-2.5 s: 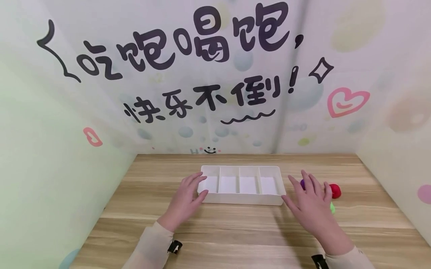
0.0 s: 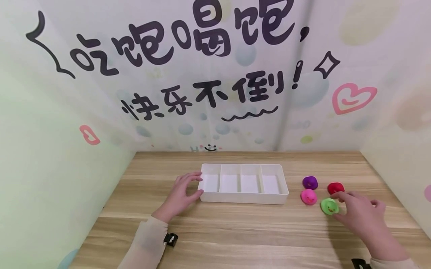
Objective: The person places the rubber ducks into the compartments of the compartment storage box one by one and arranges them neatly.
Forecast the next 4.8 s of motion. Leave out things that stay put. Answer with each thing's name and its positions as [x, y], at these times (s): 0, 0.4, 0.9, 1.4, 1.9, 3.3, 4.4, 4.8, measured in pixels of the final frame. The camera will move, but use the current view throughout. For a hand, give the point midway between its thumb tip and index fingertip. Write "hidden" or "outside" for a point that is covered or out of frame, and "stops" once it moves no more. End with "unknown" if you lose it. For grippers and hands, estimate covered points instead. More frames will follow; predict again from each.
green rubber duck: [329, 206] [329, 206] [326, 201] [311, 189] [293, 183] [235, 174] [211, 177] [211, 182]
right hand: [331, 206] [330, 205] [327, 200] [311, 190] [293, 182] [234, 174] [209, 177] [209, 181]

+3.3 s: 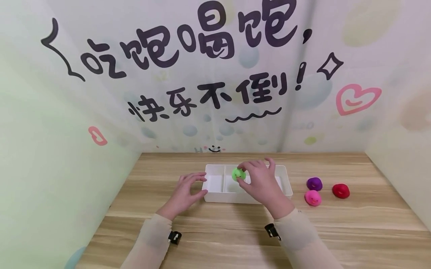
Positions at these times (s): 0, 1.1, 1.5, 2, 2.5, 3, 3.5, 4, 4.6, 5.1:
green rubber duck: [238, 174] [216, 177] [215, 182] stops
right hand: [237, 174] [213, 177] [213, 181] [215, 182] [212, 181] [228, 173] [254, 171] [287, 179] [309, 192] [310, 198]

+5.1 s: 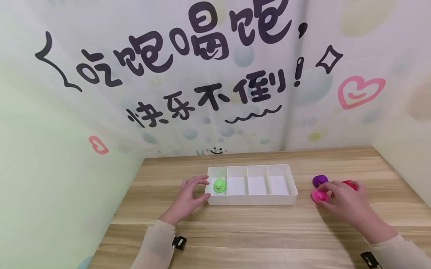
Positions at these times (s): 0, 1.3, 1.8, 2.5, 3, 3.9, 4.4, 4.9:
pink rubber duck: [320, 196] [297, 173] [266, 173] [241, 173] [236, 180] [236, 185] stops
right hand: [315, 197] [293, 176] [263, 175] [238, 175] [234, 182] [233, 185] [238, 179] [262, 167]

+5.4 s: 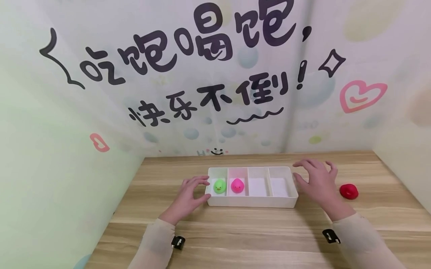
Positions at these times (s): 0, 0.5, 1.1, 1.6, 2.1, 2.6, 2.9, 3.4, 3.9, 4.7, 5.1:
purple rubber duck: [321, 185] [321, 185] [321, 185] [321, 185] [318, 180] [315, 177] [312, 175] [304, 171] [293, 167] [271, 171] [262, 176]
right hand: [293, 171] [308, 179] [317, 186] [318, 186] [314, 182] [311, 179] [309, 177] [302, 173] [290, 169] [269, 173] [260, 178]

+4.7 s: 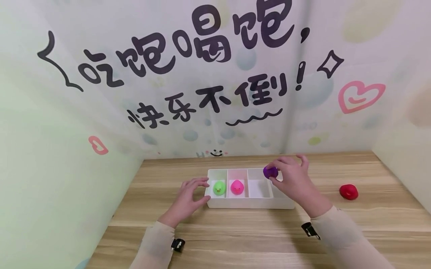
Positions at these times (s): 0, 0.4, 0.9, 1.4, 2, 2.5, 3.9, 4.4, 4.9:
purple rubber duck: [271, 172] [261, 178] [257, 184] [258, 189] stops
right hand: [269, 175] [260, 179] [255, 186] [257, 189] [256, 186] [277, 178] [339, 185] [346, 191] [340, 189]

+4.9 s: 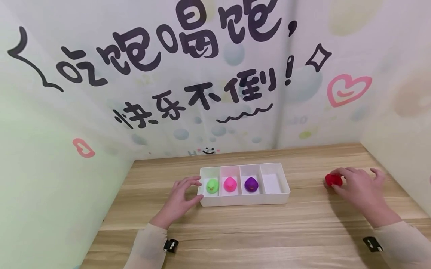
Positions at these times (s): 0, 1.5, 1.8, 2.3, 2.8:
red rubber duck: [334, 180] [300, 171] [291, 170] [279, 173] [273, 181]
right hand: [330, 182] [298, 173] [290, 172] [278, 175] [272, 182]

